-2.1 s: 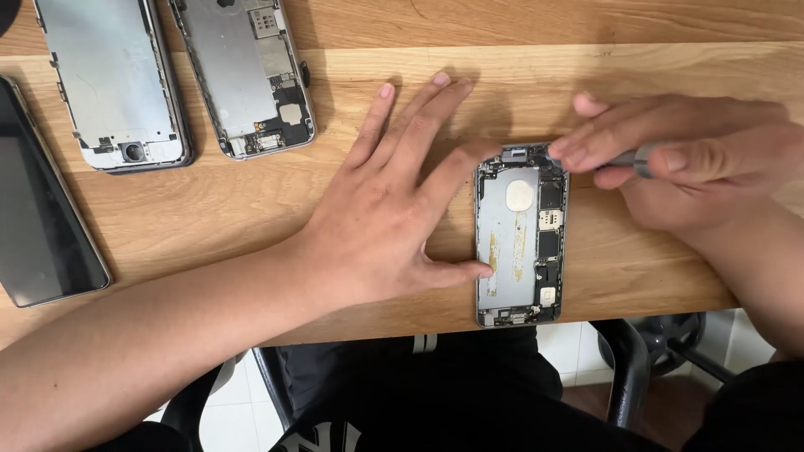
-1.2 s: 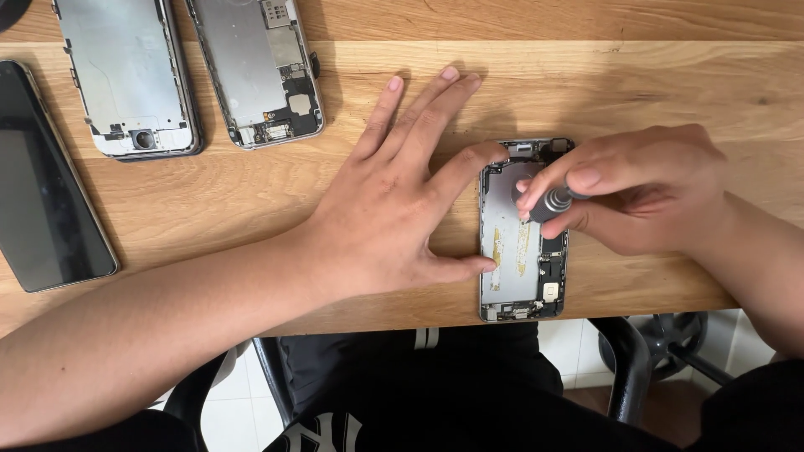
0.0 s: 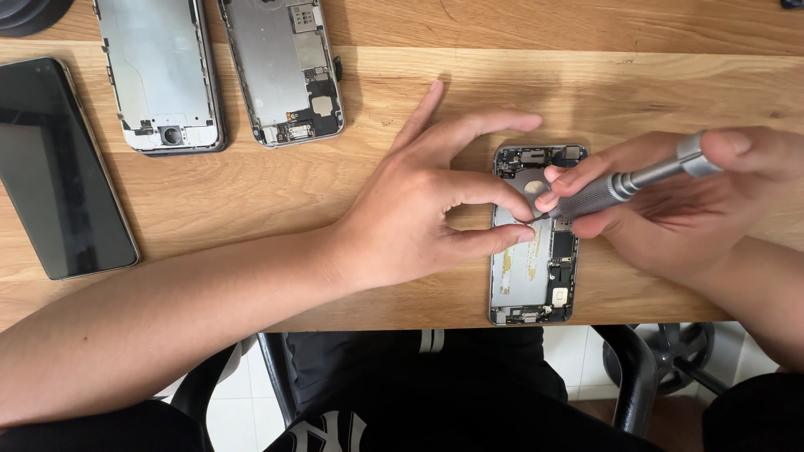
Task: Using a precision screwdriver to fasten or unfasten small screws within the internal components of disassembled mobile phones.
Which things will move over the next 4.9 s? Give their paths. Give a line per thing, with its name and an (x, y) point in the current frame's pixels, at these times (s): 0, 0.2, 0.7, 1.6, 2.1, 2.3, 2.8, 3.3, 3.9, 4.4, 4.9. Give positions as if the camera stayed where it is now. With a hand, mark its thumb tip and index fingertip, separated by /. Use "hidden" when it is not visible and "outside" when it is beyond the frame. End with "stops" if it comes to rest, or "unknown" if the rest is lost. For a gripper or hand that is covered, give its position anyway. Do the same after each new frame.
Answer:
silver precision screwdriver: (624, 185) (628, 186) (618, 200) (628, 166) (610, 162) (611, 165) (620, 157) (613, 165) (582, 171) (551, 208) (664, 130)
large open iPhone chassis with yellow adhesive residue: (536, 236) (536, 236) (536, 236) (540, 232) (539, 231) (540, 230) (541, 229) (540, 229) (536, 233) (535, 232) (528, 197)
left hand: (526, 238)/(527, 219) (525, 238)/(527, 221) (527, 235)/(530, 218) (515, 254)/(525, 136) (510, 252)/(521, 137) (510, 254)/(521, 136) (511, 252)/(518, 137) (512, 254)/(526, 160) (509, 284)/(516, 150) (503, 290)/(515, 146) (499, 251)/(504, 101)
right hand: (565, 210)/(599, 207) (572, 209)/(575, 189) (713, 174)/(567, 205) (682, 181)/(592, 150) (559, 179)/(640, 158) (653, 170)/(592, 161) (619, 161)/(658, 143) (667, 173)/(597, 157) (565, 194)/(620, 140) (536, 230)/(562, 198) (616, 160)/(764, 62)

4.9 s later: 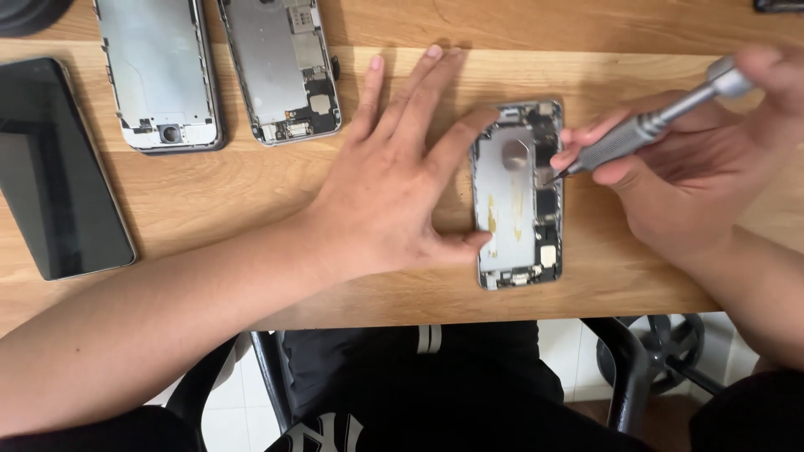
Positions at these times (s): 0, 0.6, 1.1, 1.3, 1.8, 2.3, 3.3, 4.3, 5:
silver precision screwdriver: (643, 128) (634, 136) (644, 159) (647, 166) (633, 174) (645, 175) (649, 178) (639, 193) (643, 205)
left hand: (491, 247)/(493, 103) (523, 219)/(522, 203) (525, 218)/(524, 207) (526, 223)/(526, 210) (528, 222)/(528, 212) (525, 231)/(524, 204) (526, 230)/(526, 215) (523, 232)/(525, 218) (526, 225)/(525, 219)
right hand: (600, 158)/(730, 62) (580, 175)/(727, 77) (750, 117)/(584, 173) (756, 126)/(585, 174) (580, 193)/(751, 128) (587, 183)/(610, 173) (587, 191)/(628, 148) (615, 220)/(571, 192) (763, 188)/(578, 196)

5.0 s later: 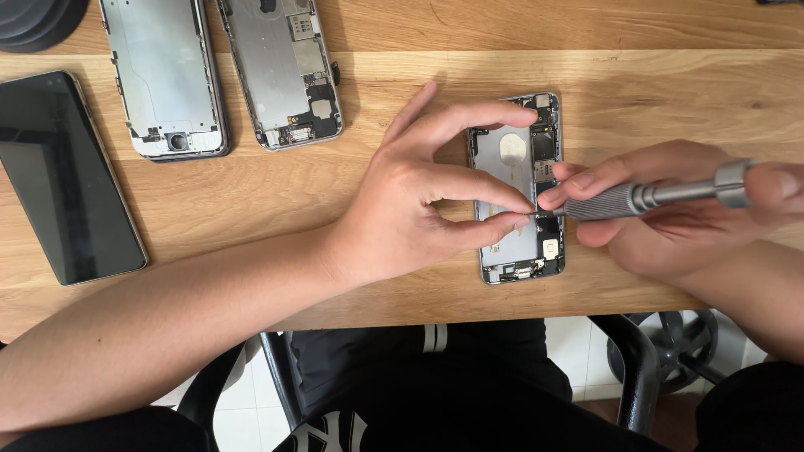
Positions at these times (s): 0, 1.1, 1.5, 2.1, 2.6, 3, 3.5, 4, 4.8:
silver precision screwdriver: (643, 198) (620, 263) (605, 277) (597, 286) (603, 278) (587, 302) (577, 307) outside (728, 216)
large open iPhone chassis with yellow adhesive residue: (518, 188) (517, 185) (517, 183) (517, 183) (517, 182) (518, 186) (520, 195) (738, 111) (725, 101)
left hand: (528, 221)/(525, 215) (508, 258)/(546, 167) (504, 256)/(544, 171) (507, 258)/(540, 175) (504, 255)/(539, 174) (506, 258)/(538, 180) (523, 251)/(543, 268) unknown
right hand: (762, 179)/(580, 192) (675, 280)/(591, 249) (652, 296)/(576, 262) (636, 303)/(582, 268) (613, 281)/(655, 292) (612, 340)/(563, 283) (522, 300)/(529, 259) outside (749, 202)/(733, 162)

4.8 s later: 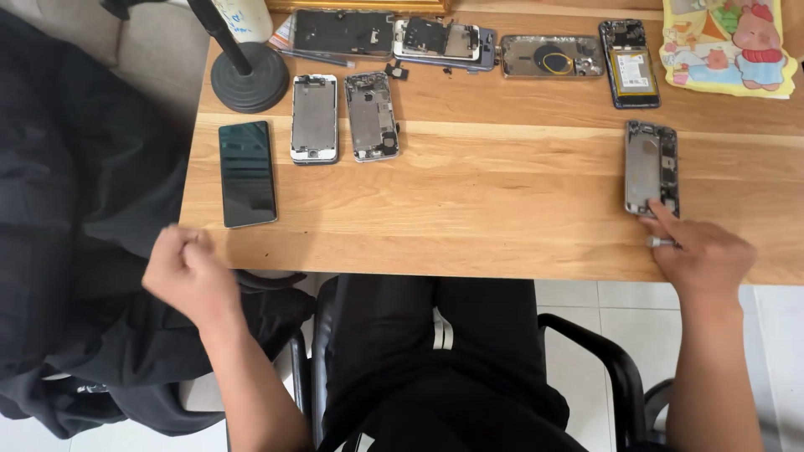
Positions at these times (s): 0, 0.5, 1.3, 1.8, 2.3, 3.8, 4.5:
silver precision screwdriver: (666, 242) (679, 253) (412, 158) (408, 162) (488, 190) (667, 214) (665, 219)
large open iPhone chassis with yellow adhesive residue: (651, 169) (678, 170) stops
smaller open iPhone chassis with Apple logo cutout: (372, 117) (372, 117) (384, 95) (379, 91) (464, 114) (479, 165) (479, 165)
left hand: (193, 254)/(203, 258) (258, 190)/(240, 173) (256, 215)/(246, 184) (257, 214)/(251, 181) (267, 212)/(255, 176) (462, 227)/(468, 190) (459, 237)/(462, 197)
right hand: (679, 233)/(658, 203) (673, 217)/(670, 205) (393, 148)/(394, 122) (389, 132)/(388, 121) (472, 158)/(468, 145) (656, 200)/(671, 183) (653, 204)/(663, 187)

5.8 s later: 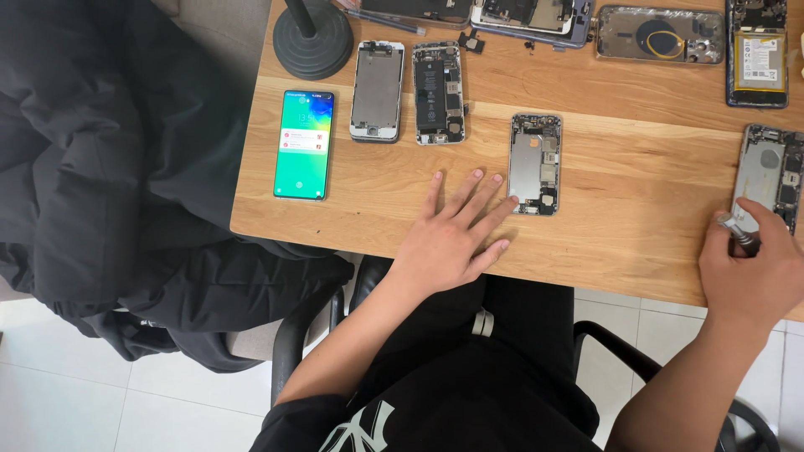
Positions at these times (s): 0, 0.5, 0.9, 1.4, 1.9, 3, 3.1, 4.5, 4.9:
silver precision screwdriver: (740, 234) (740, 233) (741, 234) (764, 219) (768, 231) (596, 110) (600, 108) (578, 129) (577, 138)
smaller open iPhone chassis with Apple logo cutout: (535, 164) (535, 164) (536, 163) (538, 193) (541, 200) (545, 207) stops
left hand: (508, 242)/(514, 199) (510, 241)/(515, 198) (510, 241)/(514, 196) (512, 262)/(521, 234) (511, 253)/(525, 238) (538, 204)/(536, 132) (536, 211)/(532, 138) (534, 204)/(540, 135) (535, 201)/(538, 134)
right hand: (728, 220)/(740, 202) (729, 221)/(740, 205) (732, 221)/(746, 205) (757, 233)/(767, 210) (773, 231)/(773, 220) (585, 130)/(619, 85) (587, 127)/(623, 79) (568, 150)/(590, 110) (569, 157)/(588, 126)

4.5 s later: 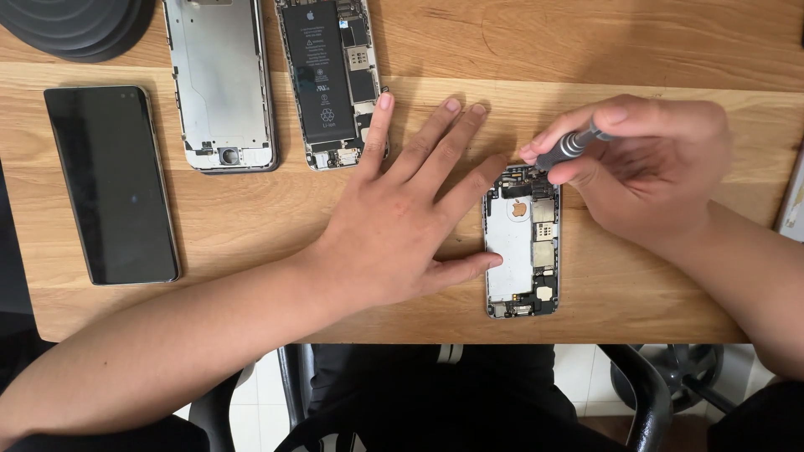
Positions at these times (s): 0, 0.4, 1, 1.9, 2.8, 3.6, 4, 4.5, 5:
silver precision screwdriver: (570, 144) (568, 157) (563, 159) (576, 162) (568, 157) (560, 139) (593, 138) (615, 133) (615, 96)
left hand: (502, 261)/(507, 150) (503, 258)/(504, 149) (501, 262)/(506, 150) (502, 263)/(508, 155) (498, 262)/(507, 149) (501, 262)/(506, 151) (514, 249)/(506, 171) (529, 240)/(516, 227) (509, 255)/(509, 245)
right hand: (553, 174)/(596, 116) (553, 181)/(591, 148) (547, 171)/(581, 153) (549, 194)/(614, 152) (589, 138)/(606, 150) (536, 171)/(587, 107) (550, 159)/(652, 96) (571, 169)/(685, 79) (571, 133)/(682, 40)

